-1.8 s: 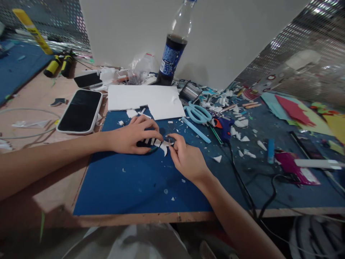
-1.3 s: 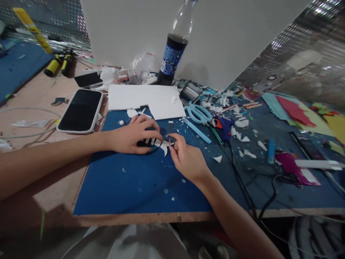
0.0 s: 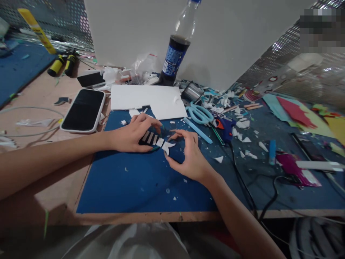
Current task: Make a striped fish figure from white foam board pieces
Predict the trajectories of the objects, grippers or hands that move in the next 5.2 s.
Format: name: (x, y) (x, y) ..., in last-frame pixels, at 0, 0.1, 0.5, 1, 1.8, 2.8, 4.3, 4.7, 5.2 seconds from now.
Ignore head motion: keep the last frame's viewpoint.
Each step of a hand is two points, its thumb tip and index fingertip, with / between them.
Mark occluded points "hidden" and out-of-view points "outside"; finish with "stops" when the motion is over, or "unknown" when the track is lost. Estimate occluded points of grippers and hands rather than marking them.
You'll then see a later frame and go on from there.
left hand: (153, 147)/(161, 129) (153, 147)/(160, 129) (153, 147)/(160, 129) (148, 147)/(153, 126) (148, 146)/(154, 126) (148, 145)/(154, 128) (150, 150)/(154, 126) (153, 149)/(154, 126) (147, 150)/(152, 129)
right hand: (168, 154)/(172, 132) (169, 154)/(172, 132) (170, 154)/(173, 131) (162, 151)/(168, 129) (164, 151)/(167, 130) (170, 154)/(173, 132) (172, 154)/(174, 131) (172, 155)/(173, 132) (164, 151)/(164, 124)

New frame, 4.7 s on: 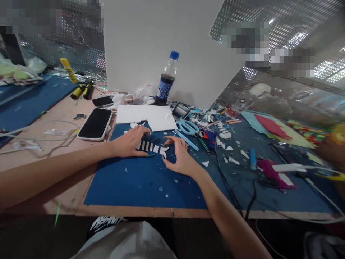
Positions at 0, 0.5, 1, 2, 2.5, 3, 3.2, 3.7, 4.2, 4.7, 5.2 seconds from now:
left hand: (149, 153)/(150, 135) (144, 154)/(149, 137) (138, 135)/(140, 127) (139, 135)/(141, 130) (131, 135)/(139, 130) (128, 131)/(129, 134) (130, 130)/(124, 137) (136, 146)/(140, 150) unknown
right hand: (165, 158)/(165, 139) (158, 154)/(157, 132) (176, 132)/(177, 124) (189, 125)/(184, 132) (188, 125)/(183, 132) (184, 126)/(182, 132) (184, 126)/(181, 132) (172, 130)/(168, 131) (117, 147)/(125, 132) (125, 135)/(125, 131) (139, 128)/(129, 133)

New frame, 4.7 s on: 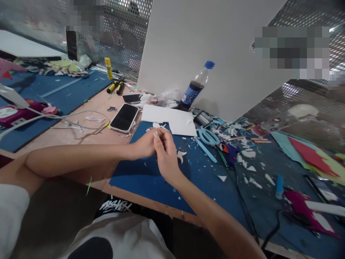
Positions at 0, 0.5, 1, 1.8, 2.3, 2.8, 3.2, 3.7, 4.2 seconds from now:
left hand: (161, 147)/(165, 147) (162, 149)/(168, 148) (167, 148)/(170, 151) (168, 153)/(167, 154) (167, 168)/(160, 169) (164, 166)/(159, 164) (164, 166)/(158, 164) (156, 125)/(159, 124) (154, 128)/(157, 127)
right hand: (156, 134)/(153, 130) (169, 130)/(156, 132) (162, 135)/(157, 132) (156, 147)/(157, 132) (160, 174)/(158, 167) (157, 167)/(154, 170) (157, 167)/(153, 167) (168, 164)/(167, 168) (172, 153)/(174, 152)

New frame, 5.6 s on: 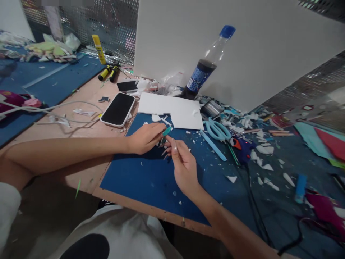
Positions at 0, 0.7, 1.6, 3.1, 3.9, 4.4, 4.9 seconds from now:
blue glue gun with red trigger: (243, 148) (243, 148) (243, 148) (243, 148) (271, 152) (275, 154) (270, 147)
left hand: (165, 132)/(160, 138) (166, 126)/(162, 136) (163, 123)/(158, 135) (164, 126)/(159, 131) (159, 125)/(152, 135) (161, 126)/(154, 136) (163, 130)/(153, 140)
right hand: (173, 146)/(163, 137) (171, 148)/(164, 131) (168, 150)/(162, 131) (188, 141)/(179, 132) (258, 148)/(264, 149) (266, 151)/(265, 159) (261, 142)/(270, 145)

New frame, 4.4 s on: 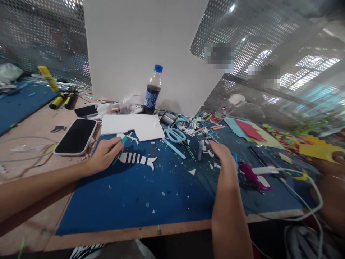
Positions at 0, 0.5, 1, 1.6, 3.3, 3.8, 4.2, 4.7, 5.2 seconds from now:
blue glue gun with red trigger: (213, 142) (210, 138) (211, 139) (212, 139) hidden hidden hidden (223, 156) (223, 156)
left hand: (122, 142)/(118, 153) (124, 145)/(117, 157) (126, 147)/(116, 158) (126, 148)/(117, 159) stops
right hand: (209, 142)/(211, 148) (204, 136)/(210, 137) (200, 132)/(217, 137) (206, 138)/(218, 139) (211, 147)/(230, 146) unknown

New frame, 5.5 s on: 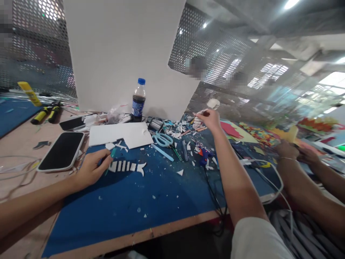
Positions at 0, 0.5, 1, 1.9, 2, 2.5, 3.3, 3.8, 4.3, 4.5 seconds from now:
striped fish ornament with orange accents: (197, 123) (158, 138) (135, 173) (127, 130) (120, 133) (117, 120) (110, 120) (114, 121) stops
light blue scissors: (162, 139) (162, 139) (162, 139) (162, 137) (162, 137) (160, 124) (137, 125) (136, 126) (130, 131) (127, 133)
left hand: (111, 156)/(106, 165) (99, 134)/(102, 131) (134, 141)/(132, 143) (123, 111)/(124, 115) (121, 110)/(123, 114) (111, 98)/(110, 103) (108, 99)/(108, 104) (109, 100)/(109, 105) (111, 102)/(110, 109) (109, 103)/(110, 108)
right hand: (195, 115)/(198, 116) (153, 127)/(157, 129) (133, 160)/(138, 159) (159, 138)/(161, 135) (160, 138)/(161, 137) (159, 124)/(160, 129) (140, 106)/(136, 131) (132, 114)/(136, 132) unknown

